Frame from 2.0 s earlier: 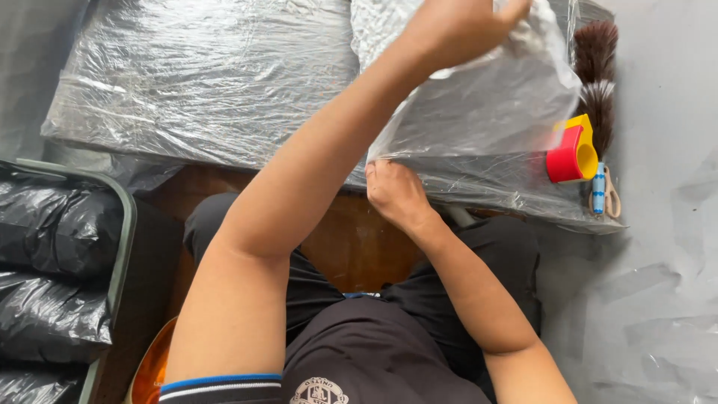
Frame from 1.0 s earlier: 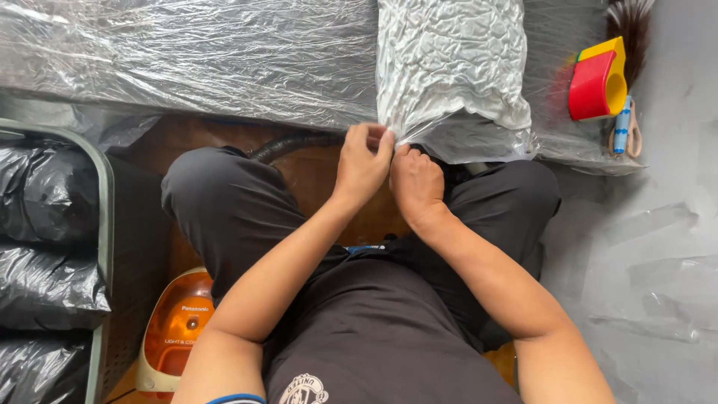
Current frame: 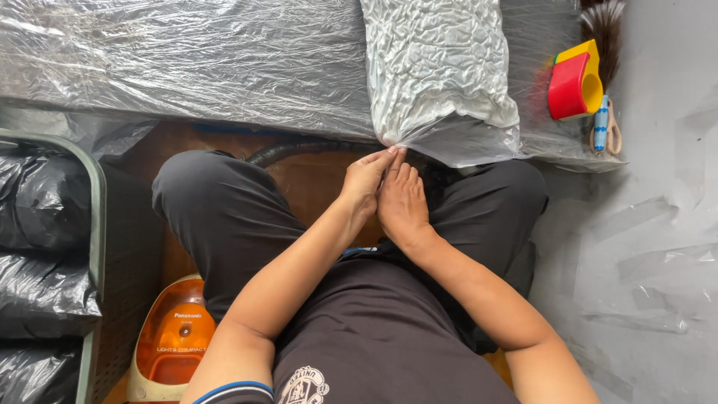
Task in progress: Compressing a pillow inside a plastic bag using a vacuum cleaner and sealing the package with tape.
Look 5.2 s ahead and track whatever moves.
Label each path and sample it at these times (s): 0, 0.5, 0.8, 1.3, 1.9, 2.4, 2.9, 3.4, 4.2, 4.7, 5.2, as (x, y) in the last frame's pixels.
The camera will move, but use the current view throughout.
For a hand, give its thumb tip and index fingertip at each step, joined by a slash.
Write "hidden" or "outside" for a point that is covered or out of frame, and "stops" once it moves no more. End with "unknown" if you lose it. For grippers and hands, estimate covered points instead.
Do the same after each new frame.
white pillow in clear plastic bag: (440, 67) (433, 81) (430, 82) (433, 85) (432, 83) (435, 81) (436, 77) (434, 79) (427, 72) (421, 65) (427, 66)
red and yellow tape dispenser: (574, 83) (574, 83) (574, 83) (574, 83) (574, 83) (574, 83) (574, 83) (567, 81) (464, 159) (445, 170) (435, 159)
left hand: (396, 148)/(394, 150) (382, 143)/(394, 155) (376, 143)/(385, 158) (376, 152)/(383, 170) (377, 157)/(382, 161) (378, 156)/(384, 164) (383, 155)/(388, 164) (382, 160)/(391, 163) (381, 154)/(392, 157) (386, 147)/(392, 153) (391, 149)/(398, 152)
right hand: (385, 186)/(401, 153) (396, 155)/(385, 155) (385, 148)/(383, 158) (378, 149)/(382, 156) (378, 153)/(379, 153) (389, 149)/(387, 153) (512, 98)/(505, 99) (557, 89)/(586, 79) (502, 144)/(474, 148) (479, 147)/(461, 164) (457, 157)/(462, 160)

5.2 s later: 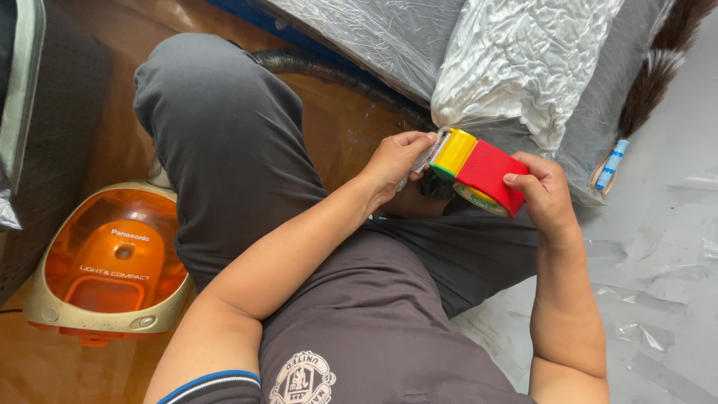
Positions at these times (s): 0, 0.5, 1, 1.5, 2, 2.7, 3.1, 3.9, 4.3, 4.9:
white pillow in clear plastic bag: (523, 65) (526, 60) (522, 64) (520, 65) (521, 68) (523, 70) (520, 70) (513, 77) (506, 86) (503, 93)
red and yellow tape dispenser: (480, 171) (476, 161) (475, 162) (478, 164) (479, 165) (483, 173) (480, 172) (496, 191) (505, 203) (471, 204)
left hand: (435, 136)/(437, 141) (431, 138)/(436, 139) (434, 134)/(437, 148) (434, 135)/(439, 149) (436, 136)/(435, 147) (436, 133)/(439, 150) (447, 132)/(441, 151) (429, 131)/(418, 141) (425, 126)/(413, 134) (429, 123)/(416, 134)
right hand: (505, 179)/(504, 182) (496, 169)/(498, 170) (492, 170)/(496, 171) (497, 173)/(498, 172) (502, 173)/(503, 179) (505, 188)/(505, 191) (498, 187)/(499, 190) (525, 209)/(521, 208) (530, 216)/(526, 219) (485, 216)/(489, 223)

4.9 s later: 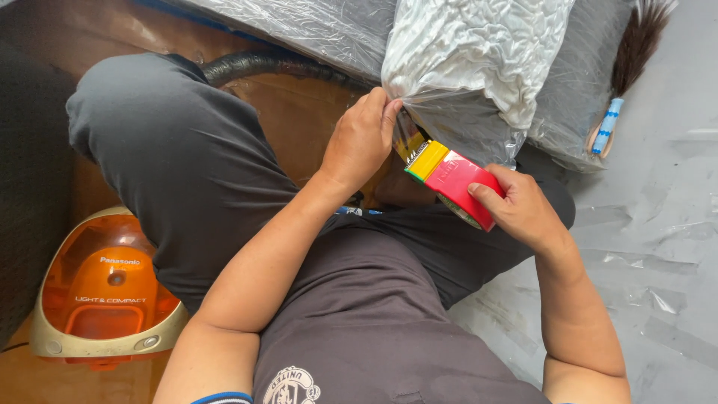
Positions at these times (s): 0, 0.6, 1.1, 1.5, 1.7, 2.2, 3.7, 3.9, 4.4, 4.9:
white pillow in clear plastic bag: (473, 56) (476, 61) (467, 57) (466, 51) (467, 50) (470, 64) (457, 51) (458, 46) (460, 36) (462, 37)
red and yellow tape dispenser: (453, 183) (416, 169) (427, 211) (596, 75) (597, 60) (604, 62) stops
strip of clear tape: (407, 135) (400, 121) (398, 133) (385, 111) (381, 110) (386, 124) hidden (338, 93) (325, 98) (321, 100)
left hand: (397, 102)/(386, 115) (402, 113)/(388, 120) (392, 102)/(375, 113) (377, 97)/(364, 108) (374, 99)/(363, 108) (377, 97)/(367, 116) (367, 101)/(349, 125) (363, 105)/(344, 127) (349, 100)/(357, 132) (357, 106)/(358, 131)
right hand: (472, 190)/(479, 196) (422, 167)/(429, 179) (445, 214)/(441, 215) (594, 92)/(604, 92) (584, 80)/(597, 80) (394, 133)/(378, 137) (355, 102)/(349, 97) (346, 88)/(335, 76) (316, 87)/(308, 79) (312, 94)/(296, 80)

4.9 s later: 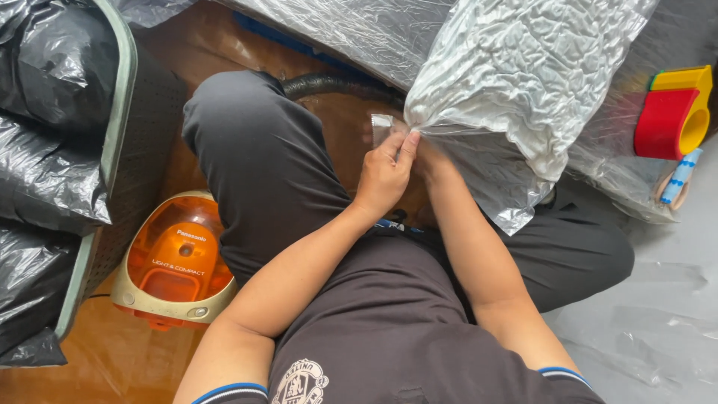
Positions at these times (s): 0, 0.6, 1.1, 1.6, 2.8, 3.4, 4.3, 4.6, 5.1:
white pillow in clear plastic bag: (525, 84) (531, 79) (528, 96) (526, 115) (523, 109) (519, 107) (530, 102) (526, 112) (531, 117)
strip of clear tape: (384, 127) (402, 131) (436, 154) (442, 170) (413, 148) (401, 142) (423, 162) (432, 169) (445, 172)
left hand: (416, 136)/(414, 159) (411, 147)/(406, 159) (426, 159)/(424, 170) (423, 170)/(421, 179) (425, 156)/(435, 173) (415, 157)/(423, 161) (421, 177)/(414, 156) (429, 174)/(437, 166) (438, 179)/(441, 174)
right hand: (377, 121)/(364, 107) (402, 131)/(421, 132) (450, 158)/(451, 162) (450, 175)/(451, 171) (437, 172)/(403, 143) (393, 136)/(377, 120) (411, 154)/(418, 157) (431, 176)/(436, 177) (454, 180)/(465, 171)

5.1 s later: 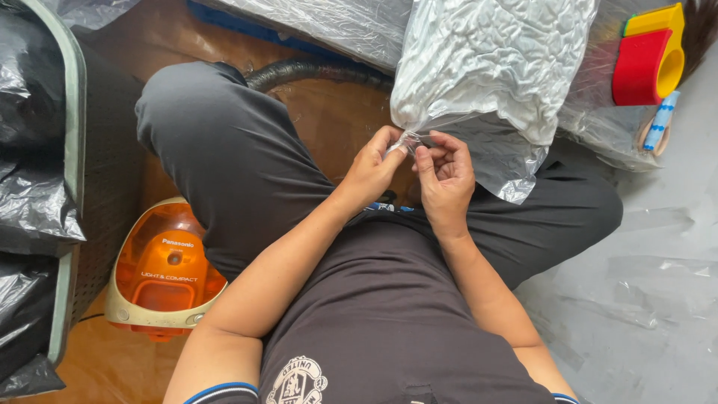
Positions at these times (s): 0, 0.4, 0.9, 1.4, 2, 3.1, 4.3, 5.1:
white pillow in clear plastic bag: (494, 70) (492, 72) (490, 76) (490, 74) (496, 75) (496, 83) stops
right hand: (422, 149)/(432, 138) (429, 147)/(430, 147) (437, 141)/(428, 155) (430, 142)/(428, 155) (429, 146)/(434, 158) (428, 153)/(426, 153) (425, 155)/(425, 159) (416, 156)/(421, 145)

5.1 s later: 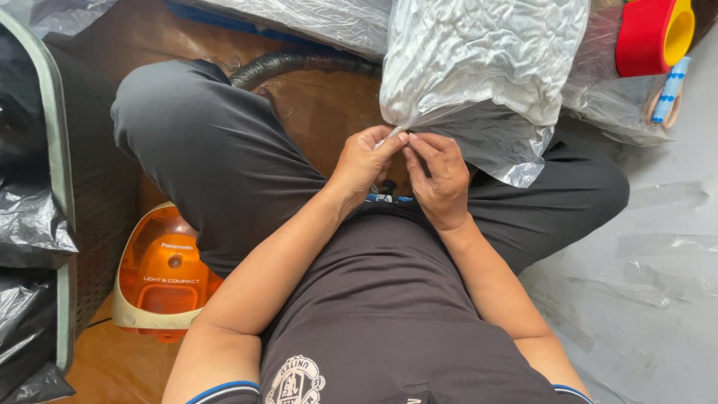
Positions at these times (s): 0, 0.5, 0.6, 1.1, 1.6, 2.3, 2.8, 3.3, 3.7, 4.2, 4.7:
left hand: (405, 136)/(402, 144) (404, 135)/(402, 142) (404, 137)/(401, 144) (402, 135)/(399, 145) (394, 135)/(379, 155) (391, 138)/(407, 153) (382, 139)/(372, 119) (382, 135)/(377, 124) (383, 135)/(388, 133) (390, 146)/(393, 148) (391, 150)/(388, 138)
right hand: (404, 147)/(408, 135) (412, 144)/(424, 131) (412, 143)/(421, 134) (406, 143)/(405, 136) (391, 140)/(391, 137) (379, 143)/(378, 139) (387, 156)/(379, 143) (403, 131)/(391, 150) (396, 119)/(387, 149) (390, 133)/(393, 144) (398, 137)/(397, 146)

